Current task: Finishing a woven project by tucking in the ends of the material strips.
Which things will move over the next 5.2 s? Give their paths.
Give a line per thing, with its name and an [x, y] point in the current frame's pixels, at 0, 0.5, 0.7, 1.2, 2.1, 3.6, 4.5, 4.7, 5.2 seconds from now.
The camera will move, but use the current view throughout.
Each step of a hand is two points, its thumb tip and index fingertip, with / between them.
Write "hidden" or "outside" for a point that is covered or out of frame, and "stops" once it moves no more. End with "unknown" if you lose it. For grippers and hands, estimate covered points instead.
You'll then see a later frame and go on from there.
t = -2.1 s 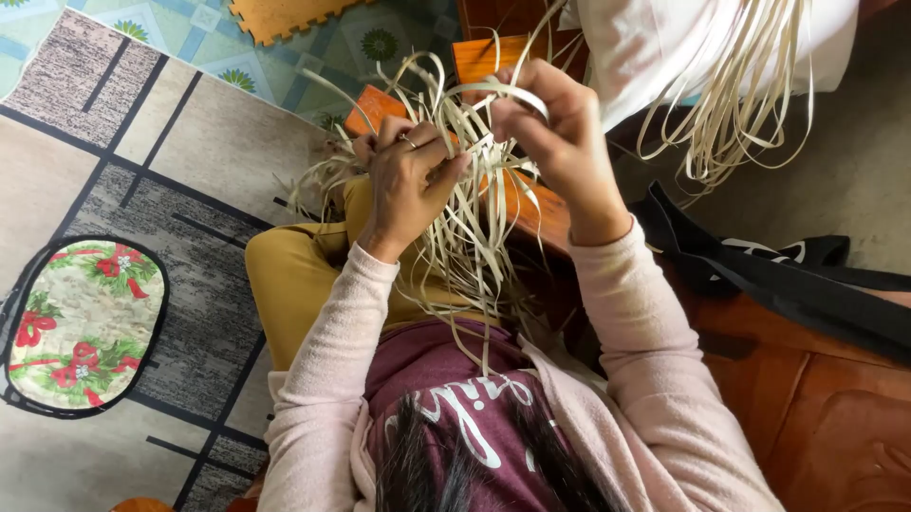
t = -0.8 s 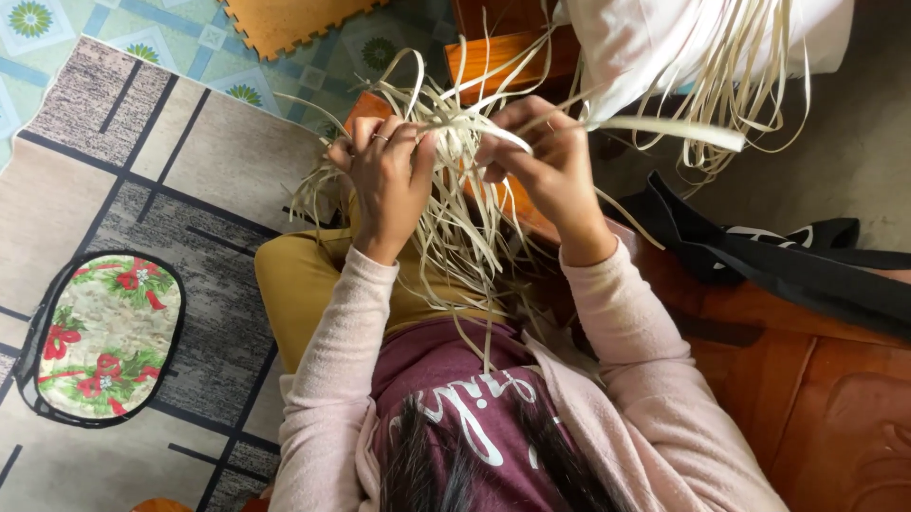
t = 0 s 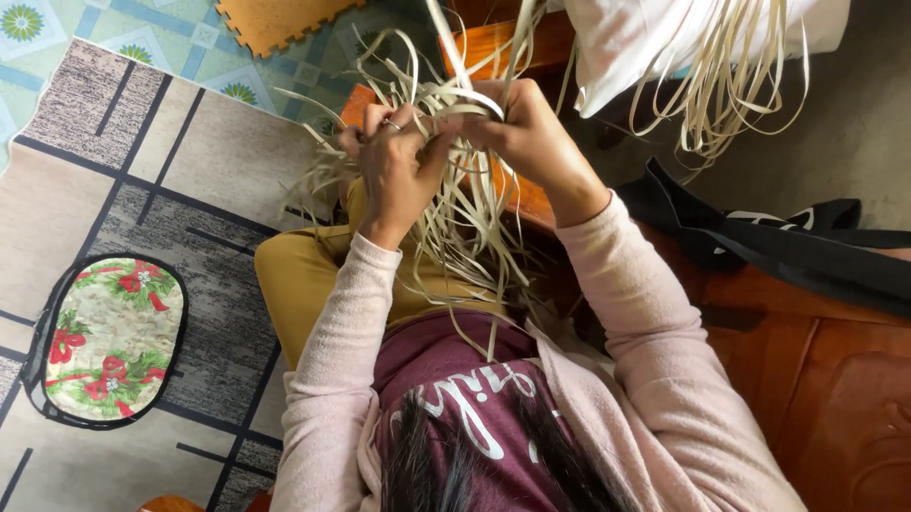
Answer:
left hand: [459, 132]/[443, 150] [460, 124]/[437, 125] [461, 130]/[450, 123] [432, 118]/[430, 128] [445, 127]/[435, 141] [439, 137]/[441, 142] [452, 132]/[439, 147] [469, 143]/[451, 158] [459, 133]/[443, 150]
right hand: [450, 127]/[441, 112] [454, 102]/[452, 80] [435, 100]/[469, 96] [455, 153]/[471, 134] [450, 161]/[478, 172] [458, 173]/[474, 162] [460, 164]/[466, 155] [472, 151]/[463, 137] [476, 150]/[500, 148]

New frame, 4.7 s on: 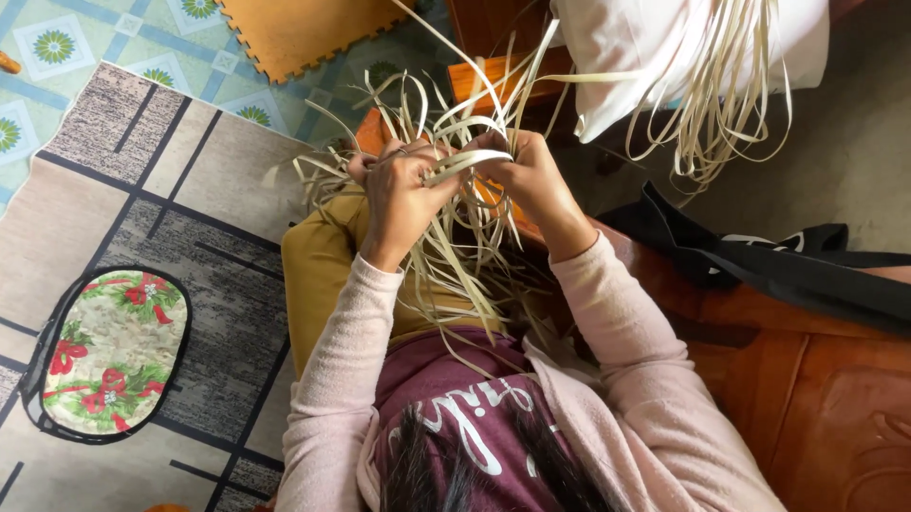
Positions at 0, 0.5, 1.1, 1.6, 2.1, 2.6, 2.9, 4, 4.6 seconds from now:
woven palm-strip piece with long loose ends: [453, 168] [454, 165] [439, 171] [430, 170] [424, 183] [393, 189] [378, 189] [416, 139] [421, 158]
left hand: [470, 161]/[452, 175] [460, 152]/[445, 167] [444, 145]/[439, 155] [444, 146]/[433, 150] [409, 52]/[404, 60] [413, 88]/[410, 108] [288, 90]/[266, 87] [400, 118]/[392, 128] [431, 142]/[418, 150]
right hand: [472, 168]/[464, 155] [476, 168]/[499, 166] [774, 202]/[743, 203] [435, 196]/[447, 142] [436, 208]/[456, 191] [387, 214]/[367, 182] [403, 190]/[378, 162] [425, 140]/[423, 107] [441, 147]/[423, 110]

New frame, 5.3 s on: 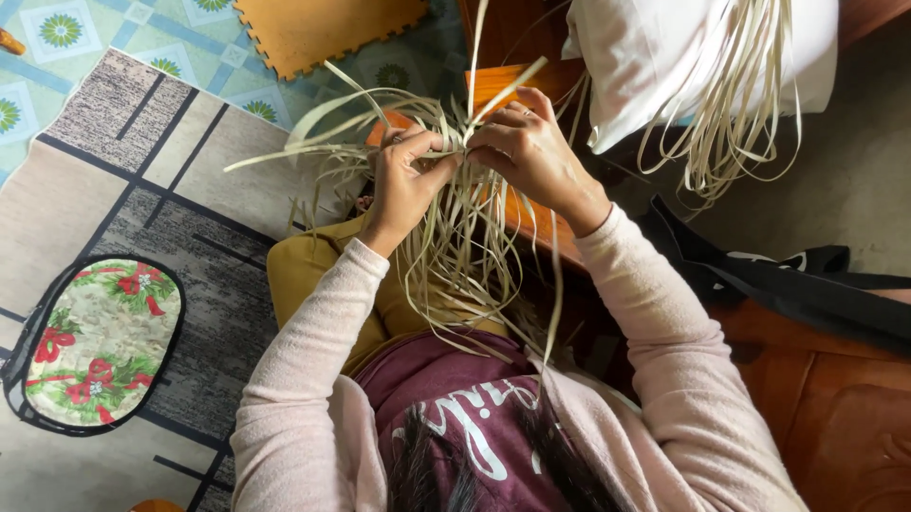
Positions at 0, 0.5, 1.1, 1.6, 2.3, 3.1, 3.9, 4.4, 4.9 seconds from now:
woven palm-strip piece with long loose ends: [455, 159] [462, 157] [466, 170] [467, 157] [448, 164] [473, 189] [472, 186] [468, 183] [456, 181]
left hand: [459, 156]/[452, 156] [451, 153]/[446, 159] [458, 161]/[450, 165] [450, 159]/[444, 158] [448, 165]/[438, 173] [453, 181]/[447, 178] [458, 184]/[448, 189] [442, 180]/[444, 165] [429, 178]/[431, 173]
right hand: [469, 157]/[474, 148] [496, 139]/[493, 123] [480, 164]/[483, 158] [503, 149]/[496, 132] [462, 171]/[465, 161] [476, 180]/[478, 176] [462, 174]/[468, 170] [467, 169]/[473, 163] [462, 163]/[463, 160]

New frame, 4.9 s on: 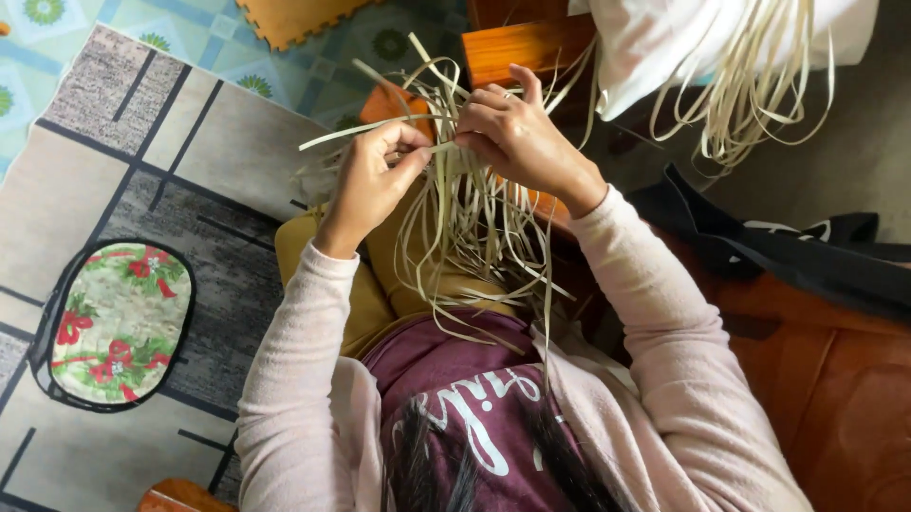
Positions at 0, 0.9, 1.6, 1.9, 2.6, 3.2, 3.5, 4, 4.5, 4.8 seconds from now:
woven palm-strip piece with long loose ends: [458, 159] [456, 161] [461, 161] [472, 152] [482, 156] [467, 159] [459, 141] [466, 148] [481, 163] [483, 157]
left hand: [428, 157]/[430, 152] [435, 156]/[440, 146] [444, 151]/[444, 155] [440, 151]/[449, 159] [452, 158]/[449, 167] [451, 154]/[449, 159] [434, 138]/[441, 153] [448, 143]/[446, 159] [475, 162]/[466, 155] [463, 155]/[454, 159]
right hand: [464, 139]/[466, 136] [468, 139]/[473, 139] [462, 154]/[465, 144] [449, 192]/[461, 192] [551, 1]/[521, 31] [456, 131]/[457, 128] [448, 174]/[449, 179] [458, 163]/[447, 152] [468, 119]/[471, 119] [476, 113]/[474, 114]

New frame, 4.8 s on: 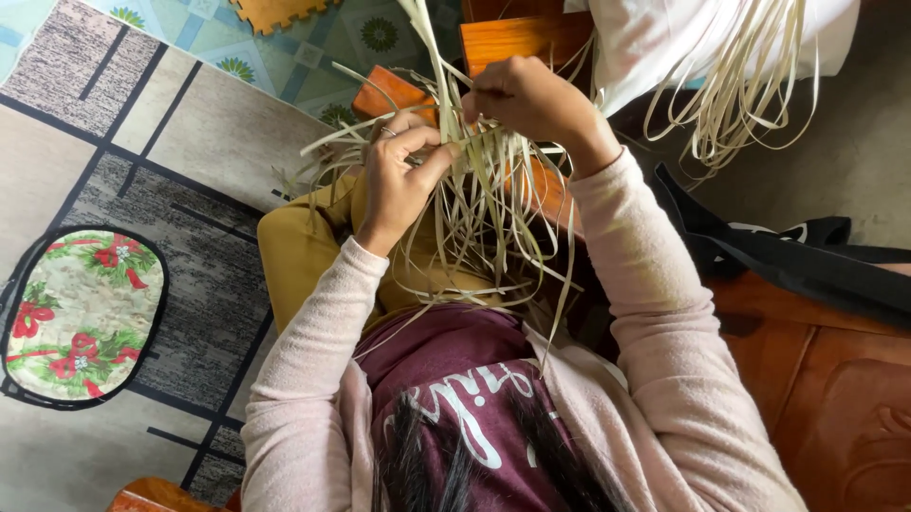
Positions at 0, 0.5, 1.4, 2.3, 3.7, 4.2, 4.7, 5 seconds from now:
woven palm-strip piece with long loose ends: [477, 154] [475, 157] [465, 156] [480, 155] [444, 159] [435, 123] [442, 116] [440, 124]
left hand: [457, 151]/[448, 155] [465, 153]/[455, 135] [457, 139]/[446, 160] [461, 153]/[456, 144] [428, 157]/[419, 131] [443, 170]/[445, 168] [452, 221]/[421, 226] [472, 167]/[401, 109]
right hand: [471, 109]/[468, 110] [459, 120]/[460, 112] [453, 161]/[453, 147] [476, 38]/[475, 46] [446, 160]/[432, 147] [473, 100]/[465, 91] [496, 107]/[486, 90] [488, 116]/[481, 97]

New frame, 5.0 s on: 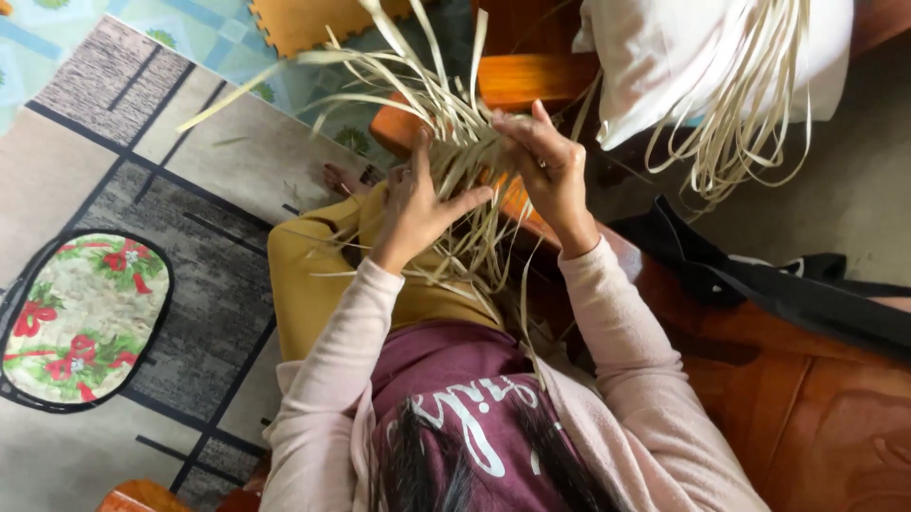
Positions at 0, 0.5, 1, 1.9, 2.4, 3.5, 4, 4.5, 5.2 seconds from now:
woven palm-strip piece with long loose ends: [458, 139] [455, 123] [443, 123] [414, 107] [410, 87] [389, 72] [400, 61] [292, 30] [213, 33]
left hand: [488, 181]/[422, 126] [411, 132]/[406, 127] [383, 149]/[383, 136] [406, 122]/[435, 133] [433, 126]/[438, 128] [411, 115]/[411, 109] [391, 102]/[390, 86] [334, 83]/[327, 88] [246, 32]/outside
right hand: [505, 133]/[499, 114] [571, 149]/[562, 161] [527, 140]/[539, 130] [440, 258]/[430, 177] [477, 292]/[448, 257] [480, 270]/[487, 265] [598, 289]/[607, 285] [581, 263]/[561, 241] [445, 205]/[417, 199]

